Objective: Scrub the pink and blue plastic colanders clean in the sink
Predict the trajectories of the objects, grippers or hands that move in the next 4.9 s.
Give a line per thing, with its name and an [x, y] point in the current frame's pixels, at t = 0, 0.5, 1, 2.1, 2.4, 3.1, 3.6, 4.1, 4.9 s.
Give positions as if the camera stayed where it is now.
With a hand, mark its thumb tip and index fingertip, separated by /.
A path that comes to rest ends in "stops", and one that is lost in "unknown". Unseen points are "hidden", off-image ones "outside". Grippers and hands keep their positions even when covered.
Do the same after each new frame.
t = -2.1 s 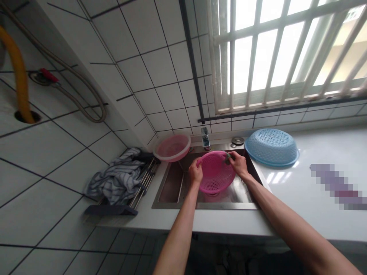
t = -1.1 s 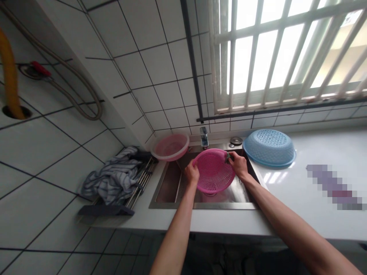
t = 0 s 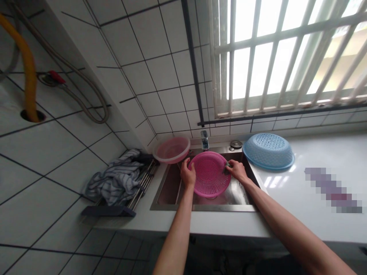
bright pink colander: [210, 174] [208, 186] [201, 182] [214, 176] [211, 177] [210, 176] [208, 175] [213, 175] [211, 177]
green scouring cloth: [228, 167] [217, 176] [214, 168] [213, 167] [213, 166] [218, 163] [211, 162] [212, 166] [212, 165]
left hand: [192, 164]/[190, 159] [204, 164]/[205, 169] [204, 166]/[204, 171] [207, 168]/[211, 168] [205, 165]/[207, 169] [203, 163]/[205, 168] [197, 161]/[198, 171] [201, 162]/[202, 169] [198, 160]/[204, 171]
right hand: [228, 167]/[227, 165] [218, 175]/[217, 174] [217, 167]/[219, 171] unknown

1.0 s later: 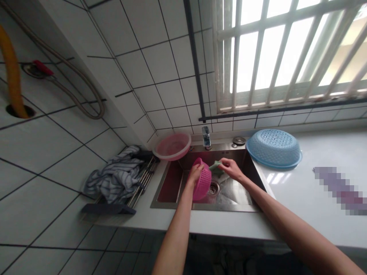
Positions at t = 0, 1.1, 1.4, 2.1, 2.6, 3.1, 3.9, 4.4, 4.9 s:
bright pink colander: [201, 180] [215, 174] [212, 175] [211, 174] [209, 173] [214, 173] [212, 175] [210, 176] [210, 177]
green scouring cloth: [216, 166] [214, 164] [214, 164] [220, 160] [212, 159] [213, 163] [213, 163] [216, 163] [210, 165]
left hand: [205, 163]/[204, 169] [208, 166]/[212, 166] [206, 162]/[208, 167] [203, 160]/[206, 165] [197, 158]/[199, 168] [201, 159]/[202, 166] [199, 158]/[205, 169] [201, 161]/[204, 165] [200, 160]/[198, 170]

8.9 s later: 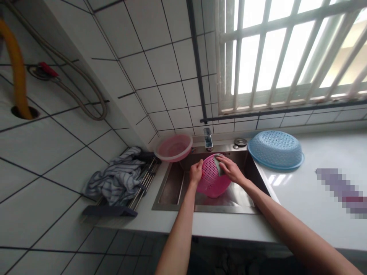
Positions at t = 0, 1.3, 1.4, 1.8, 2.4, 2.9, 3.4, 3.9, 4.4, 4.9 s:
right hand: [219, 165]/[215, 158] [209, 179]/[201, 172] [211, 176]/[204, 168] [208, 179]/[202, 172] [215, 170]/[210, 163] [221, 165]/[216, 157] [205, 189]/[198, 182] [210, 180]/[202, 176] [216, 169]/[209, 162] [220, 166]/[215, 160]

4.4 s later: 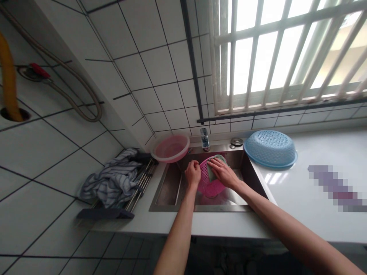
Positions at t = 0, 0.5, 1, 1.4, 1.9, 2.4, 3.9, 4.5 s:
green scouring cloth: [214, 168] [218, 167] [215, 165] [218, 163] [222, 161] [221, 159] [216, 166] [218, 168]
left hand: [198, 163]/[200, 164] [201, 161]/[201, 172] [202, 161]/[204, 169] [201, 161]/[203, 170] [200, 160]/[202, 170] [203, 161]/[206, 168] [203, 161]/[210, 168] [206, 163]/[210, 169]
right hand: [213, 170]/[207, 162] [218, 166]/[212, 160] [211, 174]/[203, 170] [211, 175]/[202, 169] [222, 161]/[220, 153] [214, 169]/[208, 164] [218, 165]/[212, 160] [216, 167]/[213, 158]

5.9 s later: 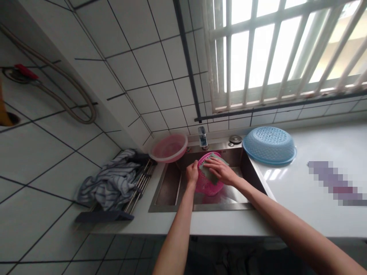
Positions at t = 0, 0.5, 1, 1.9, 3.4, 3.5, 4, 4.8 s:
green scouring cloth: [212, 169] [213, 164] [218, 165] [209, 169] [208, 170] [208, 170] [213, 164] [215, 163]
right hand: [211, 172]/[204, 166] [205, 178]/[198, 175] [206, 178]/[199, 175] [211, 170]/[205, 163] [207, 174]/[199, 167] [210, 170]/[204, 163] [205, 177]/[197, 173] [215, 165]/[209, 158]

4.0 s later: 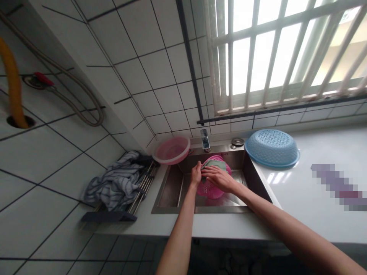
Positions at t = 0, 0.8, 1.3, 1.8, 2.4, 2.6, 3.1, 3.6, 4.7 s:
right hand: [207, 179]/[200, 175] [217, 168]/[211, 160] [213, 172]/[207, 164] [211, 177]/[200, 173] [214, 173]/[206, 169] [211, 178]/[202, 175] [213, 174]/[206, 169] [217, 169]/[213, 160] [208, 176]/[202, 171]

